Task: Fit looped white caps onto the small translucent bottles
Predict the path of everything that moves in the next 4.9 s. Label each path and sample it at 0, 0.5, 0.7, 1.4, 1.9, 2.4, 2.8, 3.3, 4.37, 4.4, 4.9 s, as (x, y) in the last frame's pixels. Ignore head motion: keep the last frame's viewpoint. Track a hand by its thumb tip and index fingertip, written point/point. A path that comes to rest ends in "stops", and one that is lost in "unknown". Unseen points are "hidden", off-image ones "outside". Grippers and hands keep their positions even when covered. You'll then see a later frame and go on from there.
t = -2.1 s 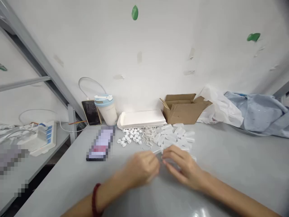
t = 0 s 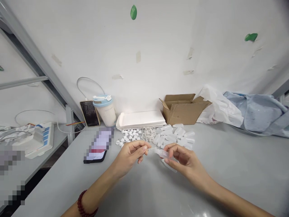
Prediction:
small translucent bottle: (162, 153) (162, 157) (161, 159) (162, 164) (162, 168) (156, 173) (123, 170) (117, 166) hidden hidden hidden
looped white cap: (151, 149) (155, 154) (155, 154) (160, 159) (161, 157) (157, 160) (125, 157) (120, 155) hidden hidden hidden
left hand: (147, 147)/(151, 149) (155, 154)/(156, 156) (156, 155)/(155, 156) (163, 163)/(158, 166) (163, 176)/(166, 161) (157, 180)/(161, 162) (123, 175)/(127, 160) (116, 172)/(122, 158) (137, 150)/(141, 148) (139, 148)/(142, 147) (146, 137)/(146, 139)
right hand: (166, 159)/(171, 161) (164, 161)/(169, 163) (163, 163)/(168, 165) (163, 171)/(157, 160) (162, 165)/(154, 159) (157, 171)/(149, 163) (165, 160)/(158, 157) (164, 166)/(162, 159) (167, 169)/(164, 167) (167, 168)/(164, 166) (165, 165)/(162, 161)

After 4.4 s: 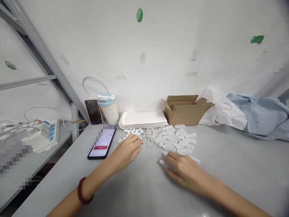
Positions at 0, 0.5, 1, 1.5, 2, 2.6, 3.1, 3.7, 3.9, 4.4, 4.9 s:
small translucent bottle: (167, 165) (166, 162) (166, 162) (167, 162) (167, 159) (165, 162) (165, 162) (166, 165) (165, 167) (134, 163) (126, 162)
looped white cap: hidden hidden hidden (149, 133) (158, 153) (160, 156) (159, 156) (164, 154) (163, 157) (135, 152) (128, 152)
left hand: (141, 147)/(144, 146) (147, 136)/(148, 138) (150, 135)/(149, 138) (149, 132)/(150, 134) (157, 149)/(154, 150) (160, 156)/(161, 160) (160, 161)/(161, 159) (167, 173)/(168, 160) (165, 173)/(167, 160) (134, 169)/(138, 154) (124, 167)/(130, 154)
right hand: (168, 167)/(165, 165) (166, 164)/(163, 160) (166, 164)/(163, 161) (166, 163)/(163, 160) (167, 162)/(162, 156) (166, 165)/(160, 161) (166, 168)/(158, 157) (163, 162)/(163, 161) (163, 163)/(162, 161) (165, 164)/(162, 156) (166, 162)/(162, 158)

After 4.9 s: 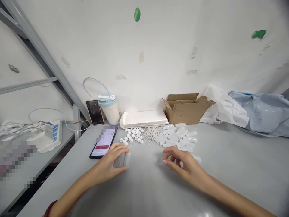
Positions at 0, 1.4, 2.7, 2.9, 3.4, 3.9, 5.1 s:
small translucent bottle: hidden (171, 153) (164, 157) (164, 157) (163, 159) (164, 163) (132, 160)
looped white cap: hidden (153, 134) (158, 152) (159, 152) (160, 154) (162, 153) (134, 150)
left hand: (125, 166)/(131, 153) (153, 138)/(152, 140) (158, 153)/(159, 155) (158, 155)/(159, 155) (155, 154)/(153, 144) (167, 169)/(168, 156) (130, 165)/(137, 154)
right hand: (166, 160)/(162, 156) (175, 155)/(170, 154) (167, 163)/(163, 152) (167, 163)/(161, 153) (167, 163)/(161, 156) (163, 160)/(163, 157) (171, 151)/(164, 149)

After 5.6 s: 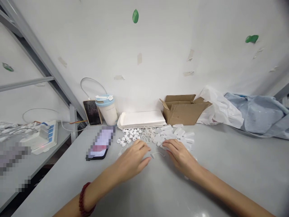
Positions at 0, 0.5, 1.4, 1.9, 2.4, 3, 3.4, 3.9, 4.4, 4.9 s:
small translucent bottle: hidden (168, 154) (161, 157) (161, 160) (160, 161) (161, 165) (159, 167) (137, 162) (133, 161) (134, 159)
looped white cap: (153, 156) (155, 156) (155, 153) (156, 156) (157, 157) (159, 156) (159, 157) (138, 152) (135, 151) (136, 151)
left hand: (149, 158)/(152, 154) (147, 165)/(154, 169) (153, 156)/(157, 158) (156, 160)/(157, 158) (158, 161)/(161, 159) (164, 173)/(165, 157) (158, 170)/(161, 158) (136, 169)/(142, 159) (131, 168)/(140, 156) (140, 165)/(143, 154)
right hand: (169, 149)/(162, 147) (172, 150)/(166, 150) (164, 161)/(159, 154) (164, 165)/(156, 155) (164, 166)/(155, 157) (161, 161)/(155, 155) (159, 164)/(156, 159) (166, 155)/(161, 152) (167, 151)/(161, 147) (161, 159)/(158, 147)

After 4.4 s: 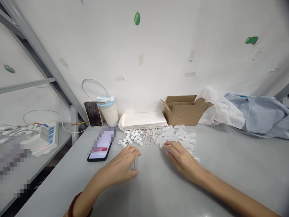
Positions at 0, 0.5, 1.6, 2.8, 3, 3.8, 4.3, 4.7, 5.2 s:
small translucent bottle: hidden hidden (168, 159) (164, 155) (166, 153) (166, 150) (162, 157) (163, 165) (164, 166)
looped white cap: hidden hidden hidden hidden (150, 143) (156, 151) (157, 151) (160, 159) (162, 156)
left hand: (134, 170)/(142, 157) (143, 166)/(145, 155) (156, 160)/(150, 154) (159, 162)/(153, 150) (148, 144)/(152, 143) (145, 142)/(154, 151) (156, 156)/(157, 151) (162, 165)/(161, 162) (164, 174)/(166, 157)
right hand: (169, 152)/(163, 148) (163, 160)/(160, 148) (168, 160)/(160, 156) (169, 156)/(162, 155) (170, 154)/(161, 150) (169, 155)/(164, 143) (164, 162)/(160, 154) (164, 165)/(160, 155) (166, 160)/(157, 155)

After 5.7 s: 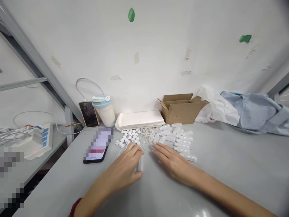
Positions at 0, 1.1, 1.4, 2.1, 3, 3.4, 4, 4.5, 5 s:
small translucent bottle: hidden hidden hidden hidden (163, 146) (165, 147) (160, 159) stops
looped white cap: hidden (148, 147) (148, 147) (150, 155) (147, 153) (150, 155) (153, 158) (151, 158) (155, 156)
left hand: (138, 169)/(146, 160) (135, 173)/(144, 161) (136, 171)/(144, 163) (147, 159)/(147, 159) (146, 154)/(150, 158) (148, 157)/(152, 160) (153, 161)/(155, 160) (154, 161)/(157, 167) (153, 161)/(152, 156)
right hand: (162, 160)/(151, 152) (157, 161)/(151, 152) (159, 159)/(152, 149) (160, 163)/(151, 152) (173, 148)/(159, 144) (170, 147)/(160, 147) (163, 163)/(154, 156) (164, 168)/(151, 158) (161, 166)/(155, 158)

